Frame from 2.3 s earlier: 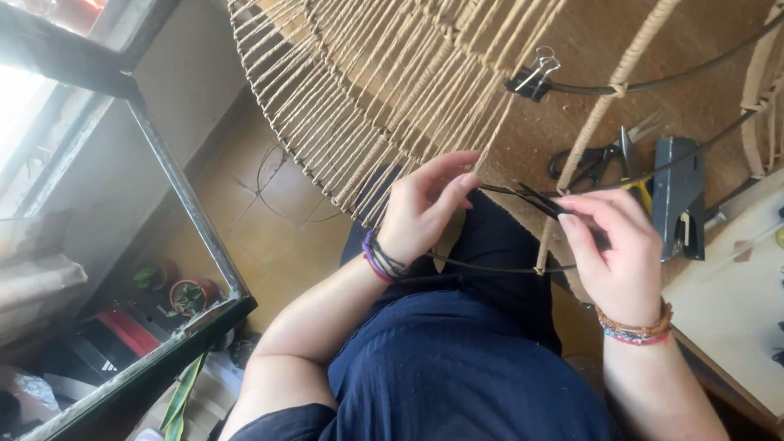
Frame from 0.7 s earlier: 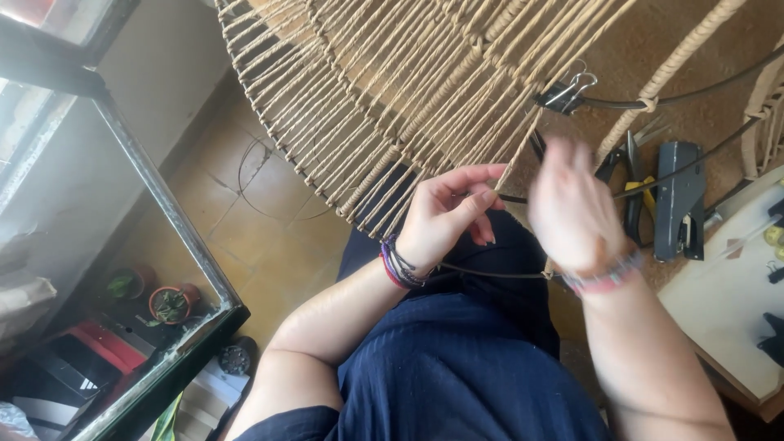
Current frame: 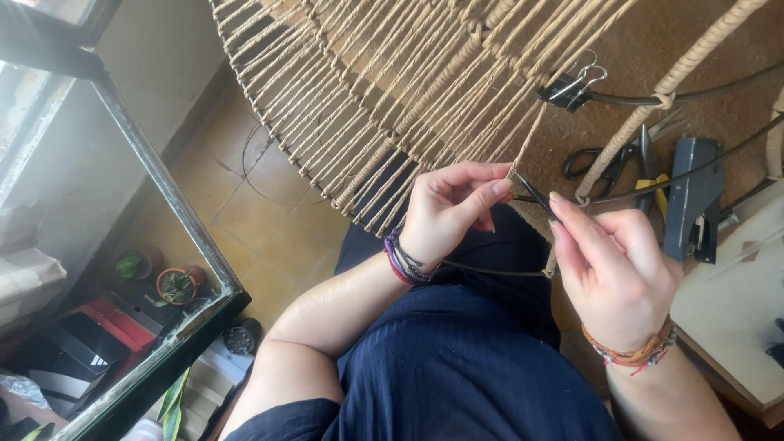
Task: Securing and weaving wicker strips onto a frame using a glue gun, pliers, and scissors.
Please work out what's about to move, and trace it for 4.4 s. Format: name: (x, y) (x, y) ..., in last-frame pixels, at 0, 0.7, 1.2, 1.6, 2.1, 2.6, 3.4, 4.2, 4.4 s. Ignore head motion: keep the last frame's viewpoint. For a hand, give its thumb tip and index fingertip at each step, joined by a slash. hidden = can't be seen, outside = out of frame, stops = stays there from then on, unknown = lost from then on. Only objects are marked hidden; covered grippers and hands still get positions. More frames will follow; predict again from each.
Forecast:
black tweezers: (545, 205) (539, 201) (536, 195) (531, 180) (525, 173) (523, 165) (522, 164) (543, 172) (514, 163)
tan wicker strand: (516, 164) (514, 165) (514, 158) (507, 154) (506, 152) (505, 150) stops
left hand: (499, 190)/(507, 170) (499, 189)/(508, 170) (502, 186)/(506, 167) (496, 181)/(500, 164) (493, 177)/(496, 162) stops
right hand: (567, 220)/(560, 195) (563, 219)/(554, 194) (563, 216)/(548, 189) (576, 197)/(552, 175) (580, 192)/(547, 168) (586, 186)/(546, 163) (573, 181)/(545, 158) (570, 177)/(551, 166) (573, 175)/(538, 153)

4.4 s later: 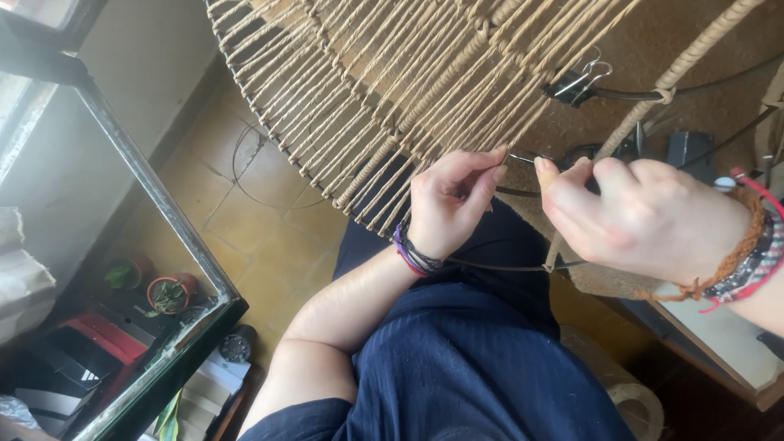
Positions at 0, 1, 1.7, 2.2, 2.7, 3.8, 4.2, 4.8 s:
black tweezers: (532, 162) (533, 158) (539, 167) (560, 167) (602, 183) (552, 201) (549, 198) (570, 198)
tan wicker strand: (511, 143) (511, 141) (508, 146) (510, 147) (511, 156) (514, 171) (513, 165) (516, 165)
left hand: (498, 173)/(503, 156) (498, 173)/(501, 155) (502, 177)/(501, 168) (502, 176)/(501, 163) (502, 178)/(503, 167) (501, 195)/(505, 180) (503, 193)/(505, 180) (507, 195)/(508, 186)
right hand: (584, 173)/(549, 151) (579, 172)/(554, 153) (579, 174)/(555, 154) (577, 167)/(566, 154) (639, 202)/(628, 180) (583, 210)/(571, 194) (572, 205)/(569, 197) (576, 210)/(570, 193)

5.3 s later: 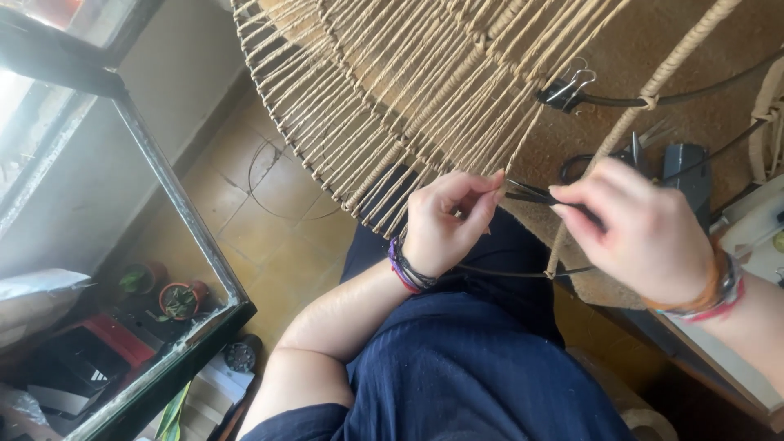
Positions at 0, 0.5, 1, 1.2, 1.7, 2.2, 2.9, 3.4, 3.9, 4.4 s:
black tweezers: (554, 201) (556, 202) (539, 191) (550, 199) (548, 195) (547, 194) (535, 192) (547, 198) (548, 200) (563, 201)
right hand: (567, 212)/(560, 194) (568, 209)/(562, 196) (569, 200)/(553, 184) (562, 204)/(556, 192) (560, 208)/(554, 198) (560, 205)/(552, 194) (567, 201)/(550, 185) (559, 201)/(551, 189) (557, 210)/(553, 198) (594, 221)/(591, 195)

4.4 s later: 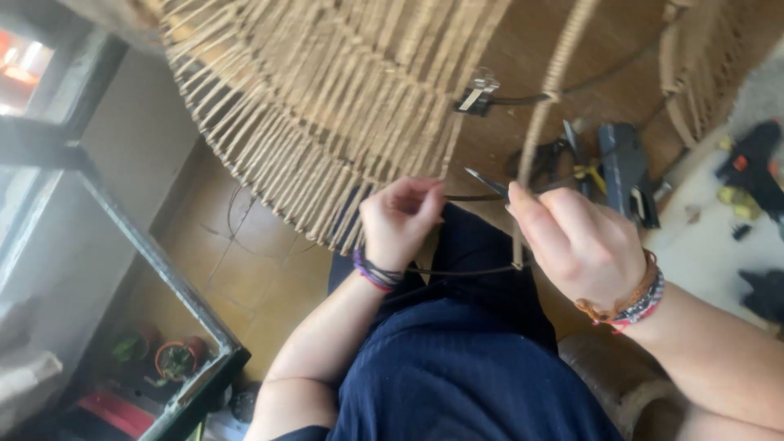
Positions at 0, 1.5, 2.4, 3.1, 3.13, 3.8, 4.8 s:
black tweezers: (500, 189) hidden (701, 237) stops
gray metal stapler: (627, 174) (696, 200) (511, 223) (521, 226) (520, 226) (567, 228) (567, 230)
tan wicker strand: (445, 172) (448, 180) (442, 192) (436, 187) (437, 187) (448, 190) (453, 176)
left hand: (438, 191)/(437, 186) (441, 202)/(450, 196) (421, 216)/(433, 208) (418, 218)/(430, 213) (418, 217)/(430, 212) (438, 215)/(451, 199) (448, 194)/(456, 182)
right hand: (526, 203)/(514, 181) (658, 264)/(639, 215) (534, 244)/(518, 201) (545, 251)/(528, 212) (543, 246)/(528, 213) (566, 266)/(564, 234) (559, 268)/(554, 239)

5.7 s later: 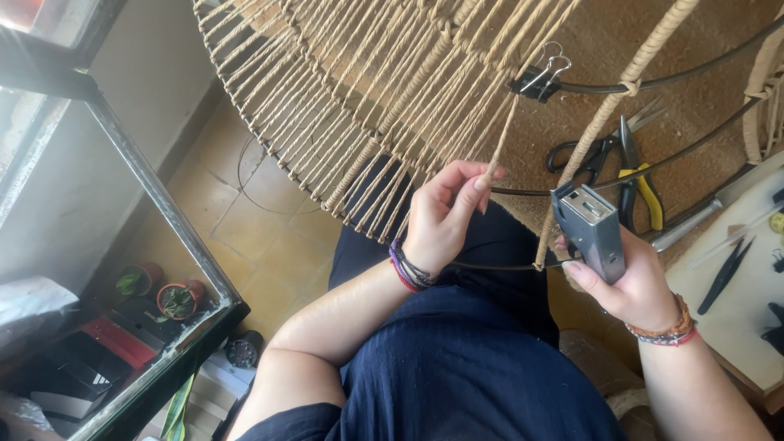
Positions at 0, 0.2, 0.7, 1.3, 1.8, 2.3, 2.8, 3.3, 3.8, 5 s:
gray metal stapler: (590, 232) (589, 230) (635, 224) (684, 215) (606, 79) (592, 65) (609, 82) (609, 82) (609, 82) (546, 206)
tan wicker strand: (492, 165) (495, 166) (497, 166) (492, 160) (497, 149) (500, 147) (502, 158) (499, 158) (498, 158) (495, 177)
left hand: (485, 181)/(498, 172) (489, 186)/(500, 173) (488, 185)/(500, 173) (485, 175)/(496, 170) (483, 165)/(496, 167) (479, 160)/(484, 152) (492, 159)/(490, 156) (494, 156)/(495, 159) (456, 176)/(453, 165) (474, 194)/(478, 195)
right hand: (572, 268)/(569, 229) (569, 267)/(568, 226) (603, 262)/(600, 235) (644, 257)/(643, 226) (600, 112)/(661, 85) (582, 114)/(632, 73) (510, 165)/(497, 162) (508, 156)/(494, 162) (588, 124)/(639, 96) (581, 257)/(569, 204)

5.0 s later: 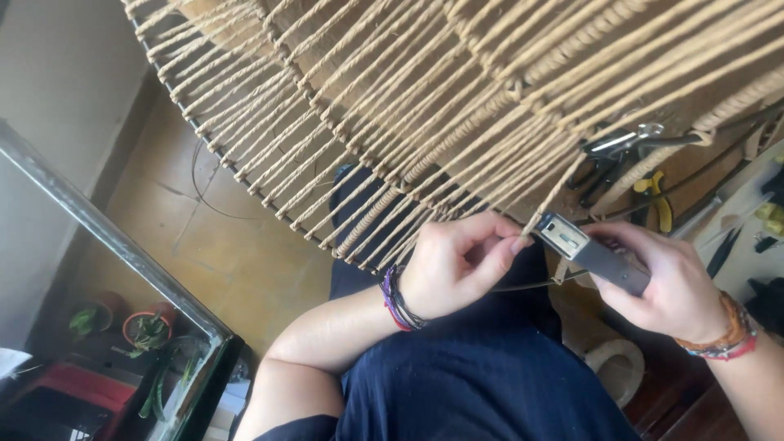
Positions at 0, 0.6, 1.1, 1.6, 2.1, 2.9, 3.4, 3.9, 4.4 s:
gray metal stapler: (594, 254) (562, 249) (559, 250) (634, 255) (711, 135) (638, 68) stops
yellow and black pliers: (649, 186) (649, 186) (649, 186) (649, 186) (649, 186) (649, 186) (741, 268) (604, 276) (616, 279)
tan wicker strand: (534, 220) (531, 211) (526, 213) (527, 210) (526, 199) (528, 202) (520, 210) (539, 219) (533, 211)
left hand: (511, 240)/(515, 239) (501, 245)/(502, 242) (498, 245)/(500, 242) (508, 239)/(519, 223) (519, 228)/(526, 196) (522, 223)/(520, 220) (509, 227)/(509, 227) (522, 229)/(530, 235) (514, 226)/(518, 224)
right hand: (603, 278)/(590, 222) (579, 284)/(576, 231) (575, 282)/(578, 238) (611, 288)/(624, 243) (672, 161)/(744, 118) (619, 215)/(675, 192) (725, 283)/(729, 257) (597, 276)/(599, 231) (601, 276)/(587, 257)

